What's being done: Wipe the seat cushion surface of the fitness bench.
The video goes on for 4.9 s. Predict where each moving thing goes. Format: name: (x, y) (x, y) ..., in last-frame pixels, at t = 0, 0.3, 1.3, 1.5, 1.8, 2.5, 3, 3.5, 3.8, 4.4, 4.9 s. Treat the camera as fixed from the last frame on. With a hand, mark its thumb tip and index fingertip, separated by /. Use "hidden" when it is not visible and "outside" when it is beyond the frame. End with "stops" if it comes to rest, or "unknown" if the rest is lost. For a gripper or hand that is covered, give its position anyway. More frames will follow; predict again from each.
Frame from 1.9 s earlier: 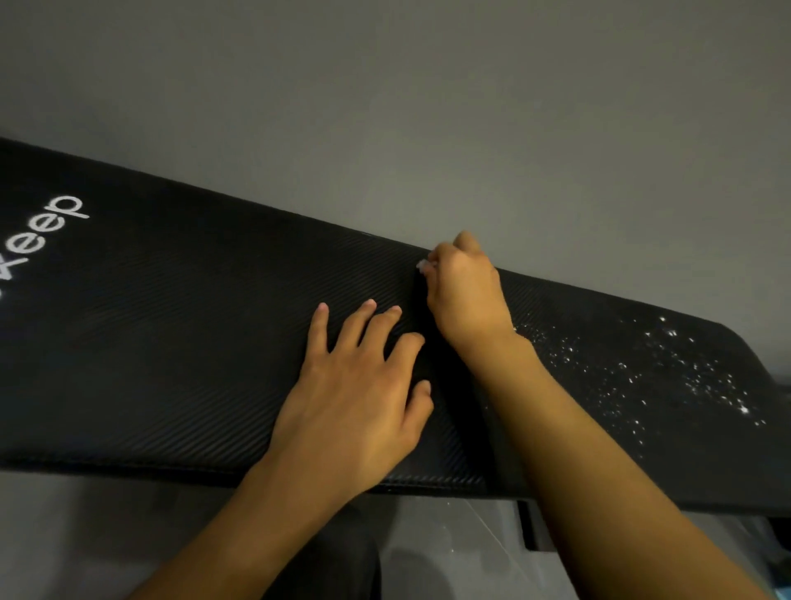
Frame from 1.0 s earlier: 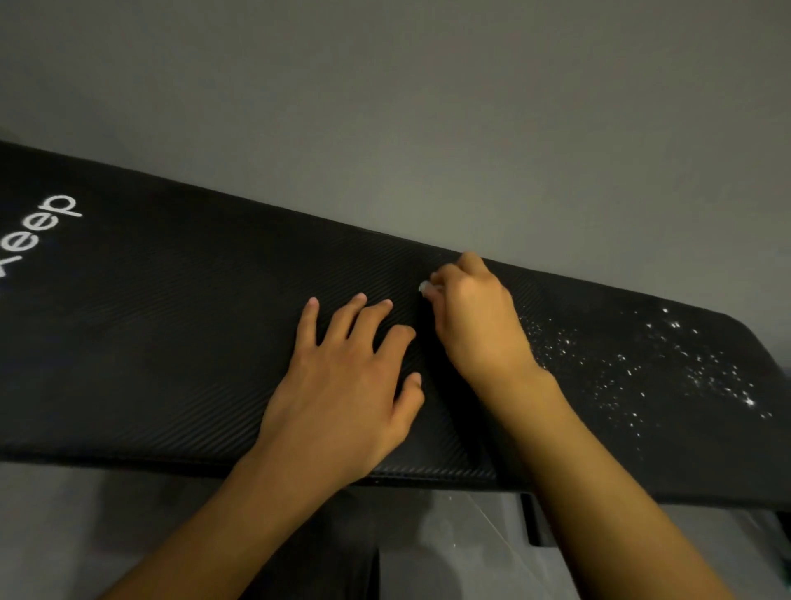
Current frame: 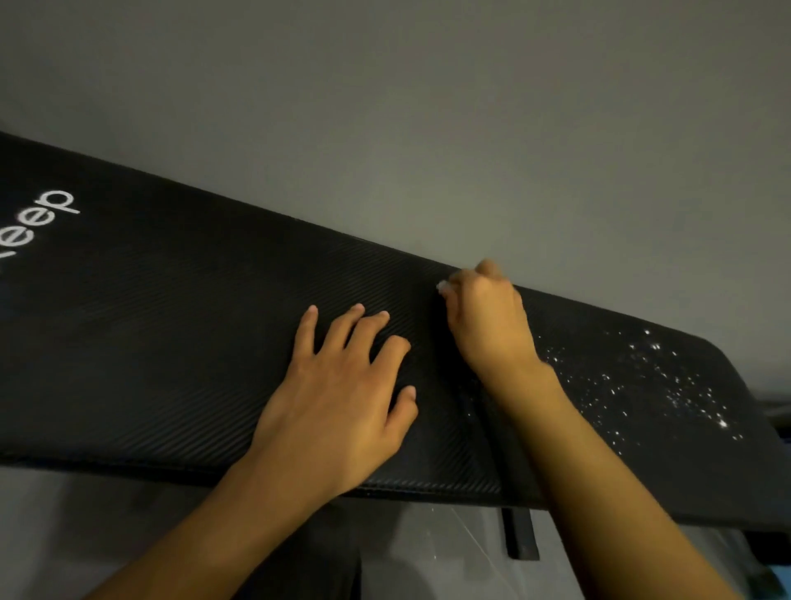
crumpled white wipe: (442, 287) (436, 343) (461, 412) (478, 430) (493, 440) (499, 374) (489, 347) (490, 343) (496, 358) (479, 327) (477, 310)
left hand: (406, 391)/(393, 359) (404, 391)/(391, 357) (414, 397)/(396, 352) (425, 394)/(400, 349) (451, 406)/(435, 361) (480, 406)/(464, 341) (475, 406)/(459, 346) (475, 407)/(460, 343) (473, 406)/(458, 345) (472, 407)/(453, 351) (470, 410)/(448, 355)
right hand: (445, 279)/(456, 287) (438, 343)/(453, 353) (463, 419)/(467, 413) (482, 437)/(489, 431) (494, 459)/(497, 442) (497, 372)/(507, 371) (491, 345)/(498, 344) (493, 341)/(499, 343) (501, 359)/(506, 354) (482, 327)/(489, 330) (478, 318)/(480, 313)

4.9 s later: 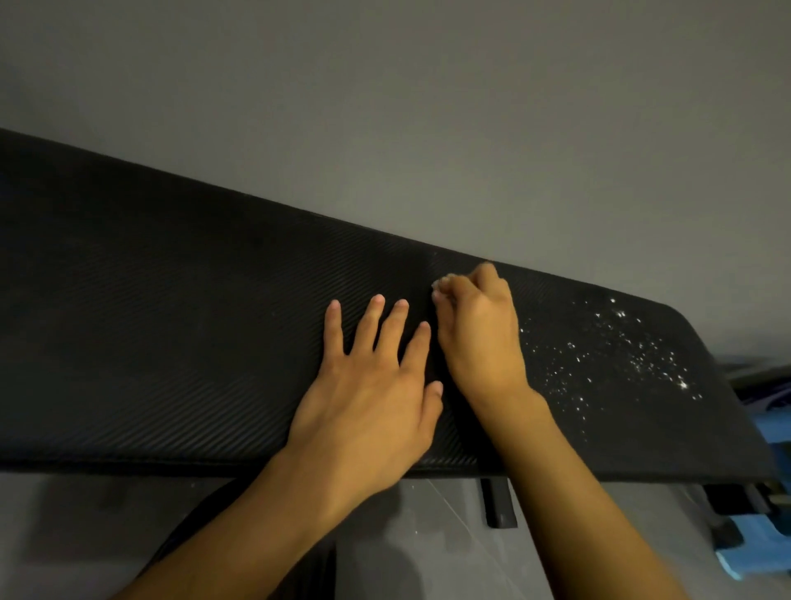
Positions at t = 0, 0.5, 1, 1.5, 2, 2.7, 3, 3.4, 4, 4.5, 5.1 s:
crumpled white wipe: (440, 283) (433, 272) (411, 257) (422, 289) (473, 363) (483, 367) (471, 321) (469, 295) (459, 303) (450, 300) (502, 379)
left hand: (432, 383)/(411, 330) (435, 381)/(414, 325) (434, 385)/(409, 337) (434, 387)/(409, 349) (429, 404)/(418, 380) (495, 400)/(460, 317) (495, 401)/(461, 316) (495, 398)/(462, 315) (495, 398)/(458, 315) (493, 398)/(450, 321) (479, 394)/(460, 335)
right hand: (441, 291)/(443, 286) (438, 274)/(440, 274) (415, 259)/(418, 261) (430, 290)/(432, 291) (477, 371)/(477, 366) (491, 375)/(486, 369) (481, 325)/(478, 323) (476, 293)/(475, 294) (468, 303)/(468, 305) (460, 301)/(460, 303) (508, 386)/(509, 382)

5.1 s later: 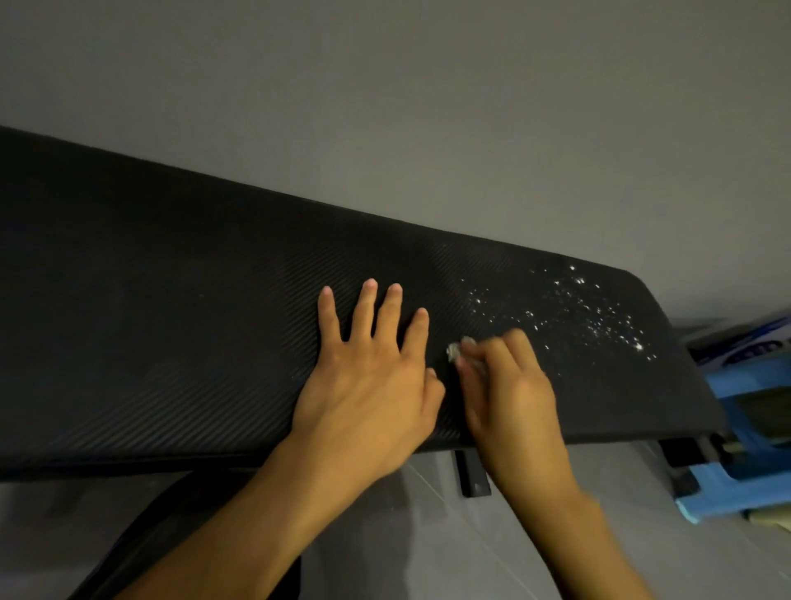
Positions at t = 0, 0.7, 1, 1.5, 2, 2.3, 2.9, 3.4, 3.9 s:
crumpled white wipe: (455, 351) (483, 399) (502, 388) (489, 379) (495, 375) (483, 347) (472, 338) (461, 321) (453, 294)
left hand: (430, 368)/(412, 309) (426, 370)/(412, 324) (433, 375)/(414, 332) (481, 378)/(465, 310) (473, 375)/(458, 318) (467, 378)/(452, 326) (469, 374)/(454, 313) (458, 378)/(441, 322) (456, 381)/(434, 326)
right hand: (460, 358)/(462, 354) (488, 419)/(489, 407) (495, 423)/(493, 396) (497, 425)/(497, 373) (501, 444)/(490, 380) (494, 405)/(486, 347) (476, 395)/(477, 333) (465, 343)/(462, 313) (465, 306)/(460, 290)

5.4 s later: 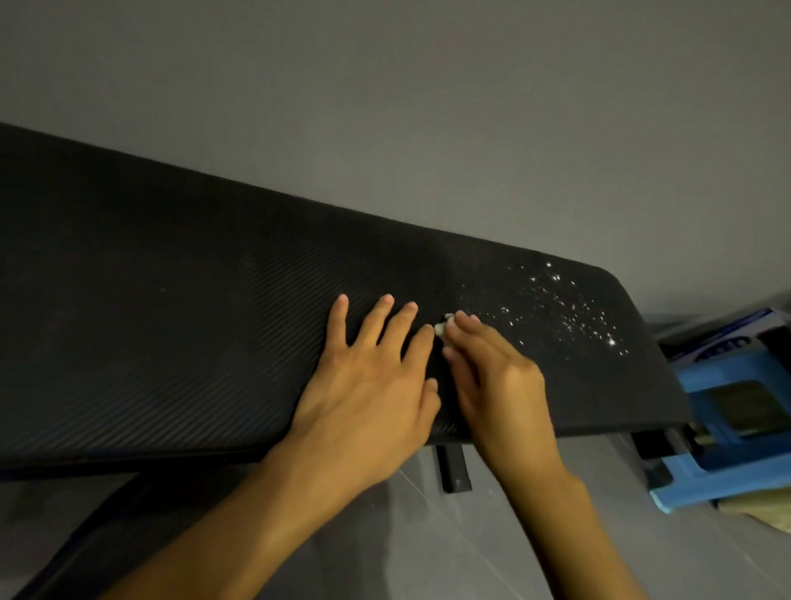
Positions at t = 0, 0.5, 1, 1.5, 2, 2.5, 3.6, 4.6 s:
crumpled white wipe: (444, 327) (474, 391) (495, 394) (490, 351) (478, 313) (467, 290) (381, 239) (484, 349)
left hand: (426, 382)/(414, 335) (428, 383)/(431, 344) (429, 382)/(431, 345) (431, 382)/(432, 343) (431, 383)/(432, 344) (431, 382)/(433, 345) (431, 383)/(424, 356) (436, 392)/(438, 357)
right hand: (452, 357)/(448, 328) (478, 434)/(479, 394) (502, 426)/(500, 393) (495, 375)/(494, 348) (486, 324)/(483, 308) (475, 296)/(473, 285) (390, 242)/(384, 232) (491, 375)/(491, 343)

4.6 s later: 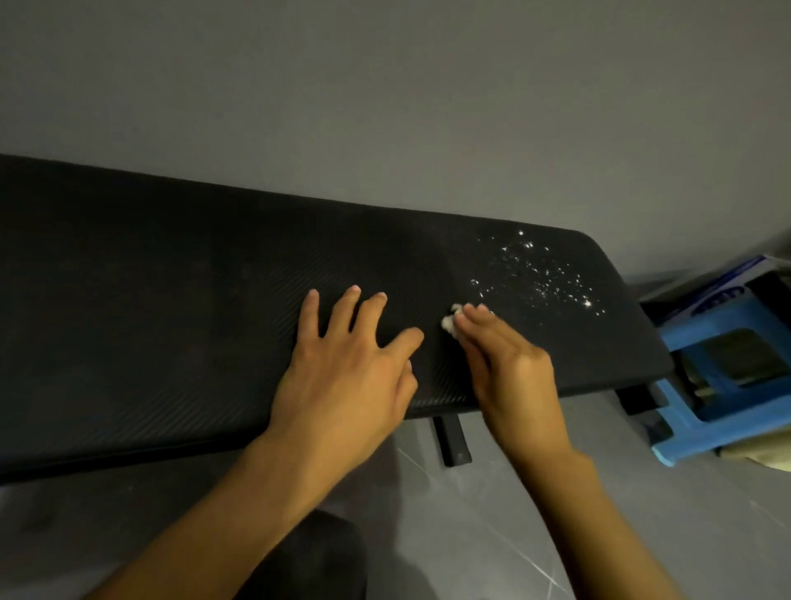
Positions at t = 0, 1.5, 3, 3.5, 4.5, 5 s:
crumpled white wipe: (451, 322) (492, 327) (440, 252) (495, 333) (525, 296) (520, 294)
left hand: (402, 368)/(406, 334) (465, 322)/(441, 295) (467, 319)/(446, 294) (463, 318)/(445, 305) (476, 318)/(446, 298) (472, 319)/(445, 302)
right hand: (460, 346)/(458, 315) (504, 349)/(494, 322) (459, 264)/(446, 253) (514, 348)/(498, 320) (531, 298)/(527, 294) (519, 302)/(513, 291)

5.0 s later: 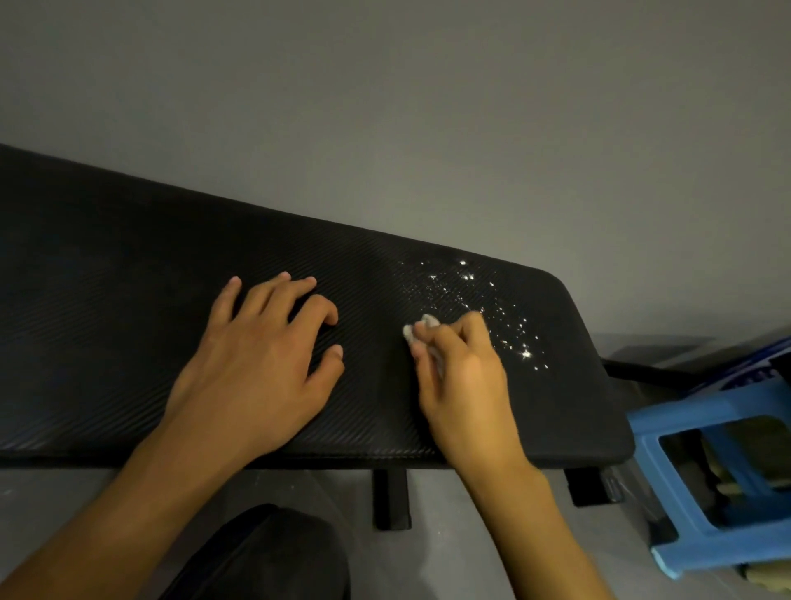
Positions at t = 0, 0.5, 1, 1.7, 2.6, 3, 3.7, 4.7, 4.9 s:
crumpled white wipe: (420, 329) (386, 317) (376, 294) (346, 305) (432, 389) (447, 372) (439, 318) (427, 301) (422, 258)
left hand: (337, 350)/(329, 327) (336, 352)/(335, 324) (337, 350)/(336, 322) (350, 367)/(321, 299) (348, 346)/(363, 296) (420, 360)/(417, 309) (418, 363)/(412, 314) (413, 368)/(397, 334) (414, 367)/(397, 334)
right hand: (416, 339)/(415, 325) (385, 329)/(382, 314) (373, 307)/(369, 290) (341, 298)/(333, 289) (426, 408)/(418, 383) (445, 391)/(439, 368) (438, 326)/(435, 312) (426, 303)/(425, 290) (423, 252)/(429, 256)

